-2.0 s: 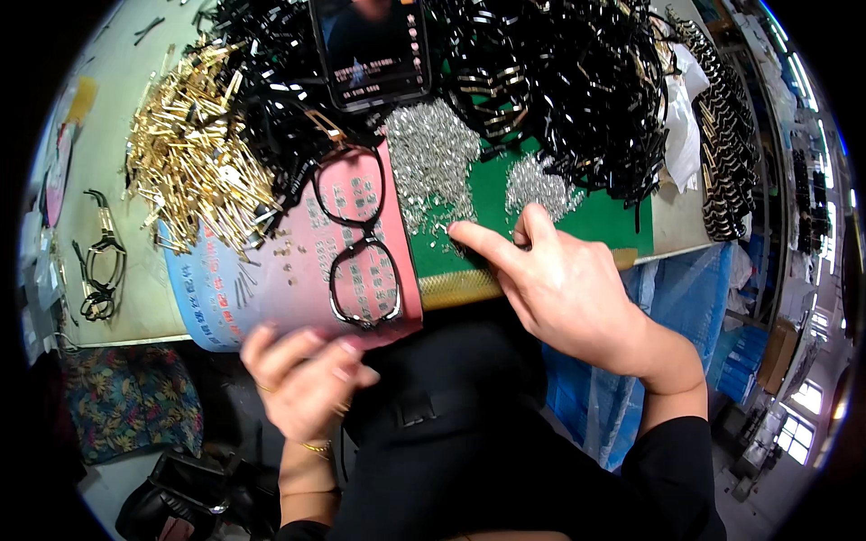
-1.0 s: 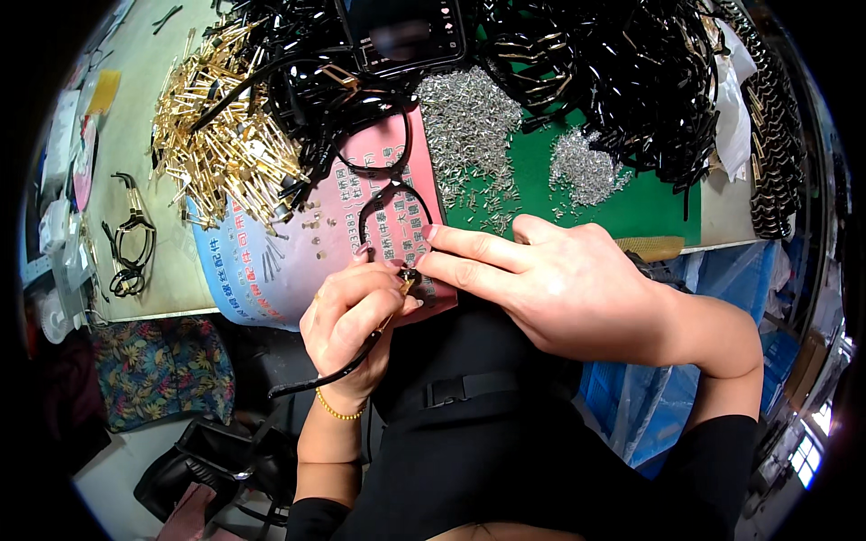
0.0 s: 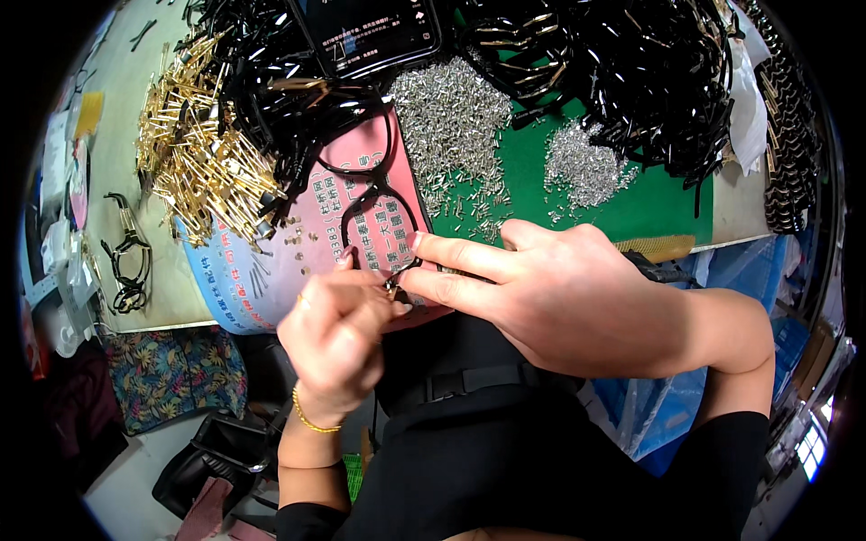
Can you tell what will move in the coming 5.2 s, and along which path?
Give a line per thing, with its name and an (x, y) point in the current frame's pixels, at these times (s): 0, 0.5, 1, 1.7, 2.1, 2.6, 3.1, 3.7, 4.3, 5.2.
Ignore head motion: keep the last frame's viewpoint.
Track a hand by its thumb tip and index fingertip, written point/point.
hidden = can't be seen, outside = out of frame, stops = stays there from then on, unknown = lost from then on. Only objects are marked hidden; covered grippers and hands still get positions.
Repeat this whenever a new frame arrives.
black eyeglass frame: (374, 183) (373, 185) (372, 185) (253, 375) (125, 258) (135, 279) stops
black and gold temple arm: (349, 421) (368, 380) (357, 355) (374, 448) (96, 275) hidden hidden hidden hidden hidden
corded electric screwdriver: (639, 262) (646, 267) (635, 253) (537, 275) (580, 263) (573, 294) (579, 304) (677, 298) (688, 109) (751, 264)
gold metal temple piece: hidden hidden hidden hidden hidden hidden hidden hidden (350, 223) (446, 267)
black plastic temple tip: hidden hidden hidden hidden hidden hidden hidden hidden (677, 72) (751, 150)
left hand: (394, 308)/(389, 303) (382, 298)/(380, 298) (383, 291)/(375, 294) (324, 403)/(304, 390) (143, 237)/(127, 251) (137, 173)/(135, 170) (111, 147)/(115, 142) (168, 136)/(166, 141) (323, 229)/(330, 215) (443, 306)/(450, 271)
right hand: (512, 301)/(426, 275) (508, 295)/(427, 270) (480, 296)/(441, 263) (515, 254)/(490, 236) (570, 236)/(531, 230) (554, 246)/(517, 242) (545, 262)/(516, 259) (671, 247)/(659, 238) (675, 114)/(693, 104) (760, 172)/(737, 153)

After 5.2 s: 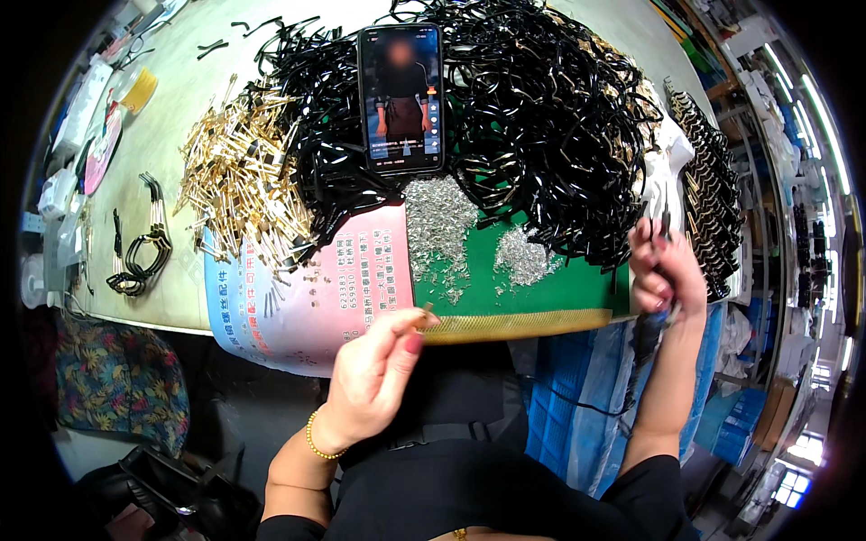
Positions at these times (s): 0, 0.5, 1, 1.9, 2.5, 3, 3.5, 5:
corded electric screwdriver: (652, 311) (547, 345) (563, 344) (558, 310) (558, 308) (554, 381) (554, 373) (531, 329)
gold metal temple piece: (425, 314) (488, 357) (493, 359) (450, 307) (471, 309) (443, 304) (451, 302) hidden
black plastic temple tip: (647, 233) (545, 327) (554, 324) (473, 250) (501, 256) (471, 254) (480, 256) hidden
left hand: (420, 341)/(427, 319) (477, 368)/(486, 348) (481, 370)/(492, 349) (454, 320)/(457, 300) (473, 319)/(477, 302) (447, 313)/(455, 299) (455, 313)/(460, 292) (236, 224)/(243, 215)
right hand: (652, 245)/(637, 237) (517, 330)/(523, 326) (525, 333)/(531, 328) (546, 324)/(524, 289) (549, 323)/(523, 289) (501, 339)/(474, 301) (502, 337)/(473, 294) (482, 343)/(489, 325)

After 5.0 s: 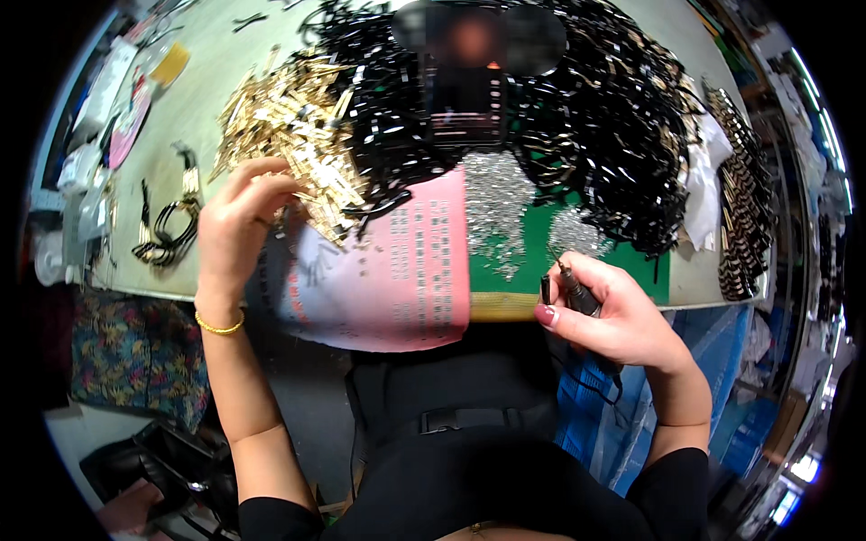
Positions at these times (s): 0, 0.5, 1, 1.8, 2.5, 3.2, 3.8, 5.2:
corded electric screwdriver: (587, 308) (599, 349) (549, 385) (604, 301) (600, 294) (606, 336) (610, 381) (613, 344)
gold metal temple piece: hidden (467, 361) (461, 360) (451, 358) (445, 349) (448, 350) (471, 356) (337, 331)
black plastic temple tip: hidden (490, 405) (484, 430) (446, 402) (437, 393) (444, 393) (497, 391) (320, 390)
gold metal temple piece: (295, 197) (514, 332) (505, 364) (478, 304) (479, 298) (482, 297) (492, 302) (307, 284)
black plastic temple tip: (545, 291) (552, 333) (526, 294) (485, 238) (499, 243) (502, 244) (524, 262) (223, 290)
left hand: (279, 190)/(288, 180) (505, 339)/(523, 304) (480, 367)/(502, 348) (484, 315)/(489, 307) (482, 306)/(491, 293) (486, 306)/(495, 294) (484, 308)/(494, 286) (334, 284)/(334, 246)
right hand: (538, 320)/(545, 302) (562, 358)/(539, 327) (556, 383)/(530, 356) (587, 320)/(565, 287) (585, 316)/(562, 282) (572, 320)/(547, 285) (550, 329)/(526, 298) (574, 263)/(570, 274)

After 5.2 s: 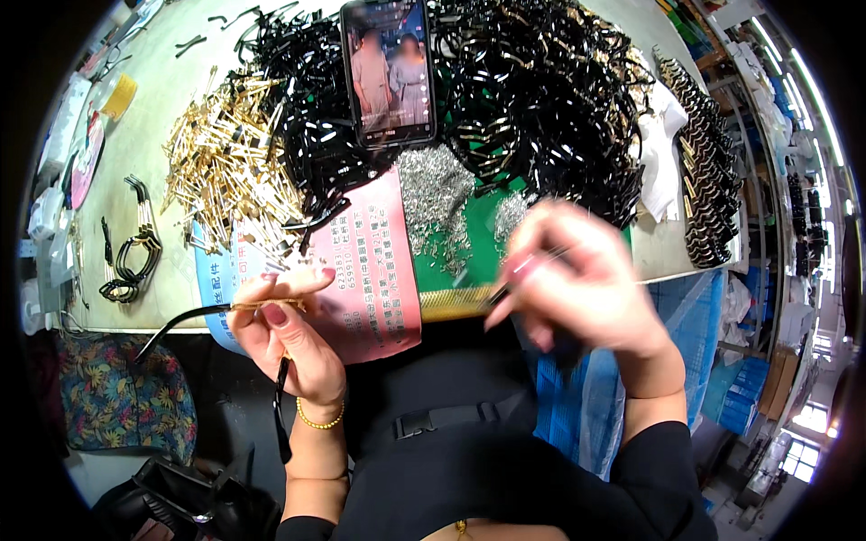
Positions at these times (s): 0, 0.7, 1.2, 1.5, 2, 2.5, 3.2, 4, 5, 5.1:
corded electric screwdriver: (566, 331) (610, 319) (516, 276) (504, 277) (583, 292) (581, 286) (565, 266) (607, 317) (566, 293) (566, 293)
gold metal temple piece: (287, 349) (293, 311) (298, 228) hidden hidden hidden hidden (273, 284) (366, 339) (367, 336)
black plastic temple tip: (279, 408) (271, 341) (273, 234) (341, 258) (375, 273) (397, 276) (398, 268) (216, 233) (305, 387) (305, 385)
gold metal temple piece: (252, 306) (312, 257) (309, 203) (354, 238) (378, 251) (382, 252) (382, 240) (351, 165) (346, 143) (347, 144)
black plastic temple tip: (176, 322) (227, 265) (240, 181) (301, 209) (325, 224) (336, 233) (355, 198) (295, 118) stops
black eyeglass frame: (503, 291) (380, 287) (383, 288) (394, 335) (401, 345) (400, 344) (398, 344) (374, 259) (372, 231) (373, 231)
left hand: (277, 303)/(273, 264) (308, 257)/(319, 237) (319, 214)/(322, 198) (355, 254)/(363, 236) (363, 271)/(379, 247) (350, 281)/(379, 255) (374, 267)/(388, 248) (226, 262)/(264, 216) (377, 328)/(367, 329) (377, 327)/(366, 328)
right hand: (511, 251)/(511, 263) (512, 304)/(469, 271) (507, 296)/(463, 257) (504, 299)/(446, 256) (481, 309)/(423, 279) (479, 307)/(424, 279) (449, 285)/(418, 250) (506, 294)/(458, 259) (467, 323)/(406, 291) (467, 323)/(407, 291)

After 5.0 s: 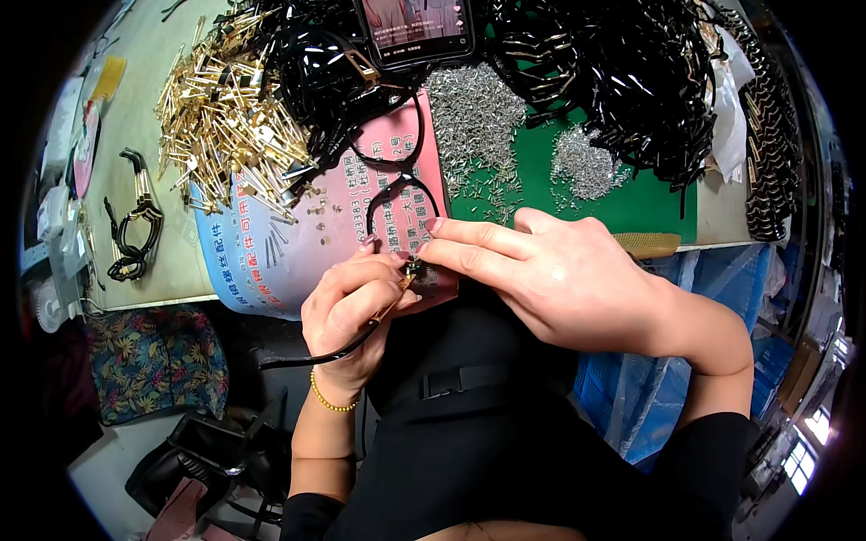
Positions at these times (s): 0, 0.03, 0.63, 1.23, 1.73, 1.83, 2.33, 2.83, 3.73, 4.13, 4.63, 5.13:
corded electric screwdriver: (636, 260) (635, 260) (632, 257) (638, 254) (634, 245) (636, 242) (622, 250) (645, 172) (709, 236) (647, 270) (635, 278) (639, 276)
gold metal temple piece: (394, 300) (396, 297) (408, 276) (404, 269) (409, 265) (411, 271) (398, 278) (197, 334) hidden hidden hidden hidden
black plastic temple tip: (322, 358) (323, 357) (340, 339) (332, 337) (336, 361) (342, 380) (330, 349) (158, 295) hidden hidden hidden hidden
black plastic temple tip: (287, 43) (285, 47) (257, 54) (266, 43) (253, 48) hidden hidden hidden hidden hidden hidden hidden
black eyeglass frame: (401, 169) (402, 169) (402, 173) (405, 158) (408, 158) (405, 158) (407, 160) (269, 235) (136, 240) stops
black plastic temple tip: hidden hidden hidden hidden hidden hidden hidden hidden (711, 192) (646, 241) (629, 247) (633, 248)
left hand: (408, 285)/(394, 289) (408, 284)/(393, 289) (399, 289)/(401, 282) (406, 269)/(402, 261) (425, 291)/(407, 274) (424, 290)/(409, 277) (411, 270)/(397, 266) (291, 236)/(265, 218) (175, 219)/(175, 203) (535, 295)/(534, 291) (538, 301)/(537, 297) (534, 297)/(539, 291)
right hand: (515, 283)/(443, 244) (515, 283)/(444, 244) (515, 289)/(456, 254) (505, 280)/(452, 236) (503, 280)/(456, 237) (500, 276)/(454, 234) (481, 267)/(447, 229) (631, 108)/(639, 80) (685, 190)/(683, 176) (602, 249)/(598, 239) (587, 260)/(583, 255) (591, 262)/(591, 254)

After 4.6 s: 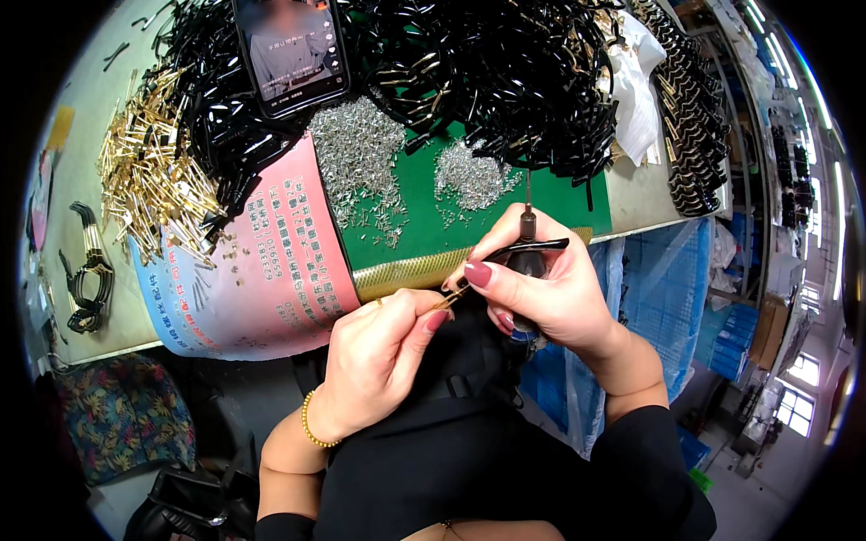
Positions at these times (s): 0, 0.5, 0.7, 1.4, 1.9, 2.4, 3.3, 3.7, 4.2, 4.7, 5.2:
corded electric screwdriver: (526, 277) (530, 274) (518, 279) (522, 235) (529, 232) (523, 232) (463, 292) (452, 156) (464, 199) (568, 238) (525, 284)
gold metal temple piece: (449, 298) (445, 293) (447, 300) (358, 272) (359, 270) (411, 254) (391, 261) hidden hidden hidden hidden
black plastic temple tip: (520, 248) (523, 248) (514, 266) (367, 206) (369, 201) (430, 177) (427, 206) (148, 321) (194, 324) (247, 326) (404, 350)
gold metal temple piece: hidden hidden hidden hidden hidden hidden hidden hidden (174, 204) (249, 246) (446, 283)
black plastic temple tip: hidden hidden hidden hidden hidden hidden hidden hidden (415, 224) (549, 233) (530, 253)
left hand: (438, 314)/(437, 311) (434, 311)/(438, 304) (440, 315)/(448, 302) (365, 279)/(369, 269) (367, 275)/(374, 266) (418, 264)/(422, 255) (381, 276)/(374, 241) (141, 267)/(141, 255) (187, 200)/(185, 216) (238, 270)/(227, 253) (427, 302)/(429, 280)
right hand: (470, 268)/(469, 264) (474, 269)/(477, 262) (472, 285)/(474, 261) (508, 259)/(468, 225) (513, 258)/(474, 222) (506, 255)/(469, 218) (433, 311)/(420, 240) (309, 164)/(304, 155) (424, 227)/(419, 201) (548, 237)/(555, 227) (471, 283)/(489, 266)

